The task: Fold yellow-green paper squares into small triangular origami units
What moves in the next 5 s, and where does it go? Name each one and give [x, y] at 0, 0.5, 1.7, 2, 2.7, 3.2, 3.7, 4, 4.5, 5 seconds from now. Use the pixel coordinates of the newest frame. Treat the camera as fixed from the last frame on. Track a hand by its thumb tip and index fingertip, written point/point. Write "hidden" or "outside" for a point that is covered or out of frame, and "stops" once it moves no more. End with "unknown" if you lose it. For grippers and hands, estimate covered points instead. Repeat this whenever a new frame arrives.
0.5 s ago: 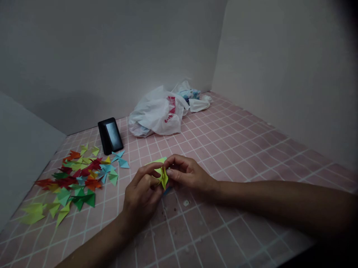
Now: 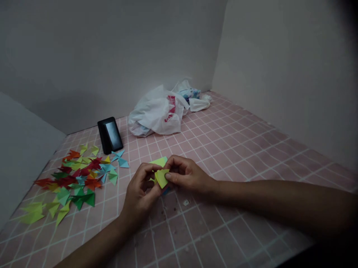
left hand: [165, 181]/[161, 171] [166, 179]/[162, 178] [163, 175]/[161, 178] [163, 175]/[160, 178] [163, 175]/[162, 179] [162, 176]/[162, 183] [165, 177]/[163, 185] [169, 182]/[166, 186] [166, 178]/[163, 184] [167, 177]/[163, 185]
right hand: [164, 177]/[167, 173] [163, 179]/[167, 174] [160, 181]/[165, 178] [160, 178]/[165, 175] [161, 178]/[171, 180] [163, 179]/[170, 183] [162, 178]/[168, 179] [165, 174]/[171, 177] stops

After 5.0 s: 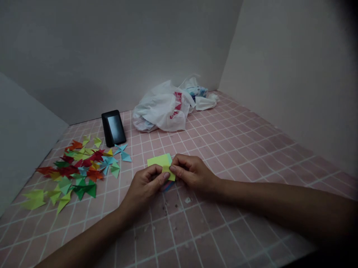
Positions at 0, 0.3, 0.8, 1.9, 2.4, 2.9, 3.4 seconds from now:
folded yellow-green paper: [168, 173] [169, 173] [169, 175] [165, 180] [172, 157] [150, 168] [157, 176]
left hand: [170, 173]/[166, 180] [168, 171]/[160, 182] [169, 173]/[165, 185] [162, 168]/[160, 183] [164, 156]/[161, 157] [154, 170]/[152, 173] [161, 177]/[156, 182]
right hand: [169, 168]/[176, 175] [170, 166]/[180, 175] [169, 168]/[177, 177] [167, 176]/[175, 182] [173, 152]/[180, 160] [150, 156]/[159, 166] [157, 167]/[165, 174]

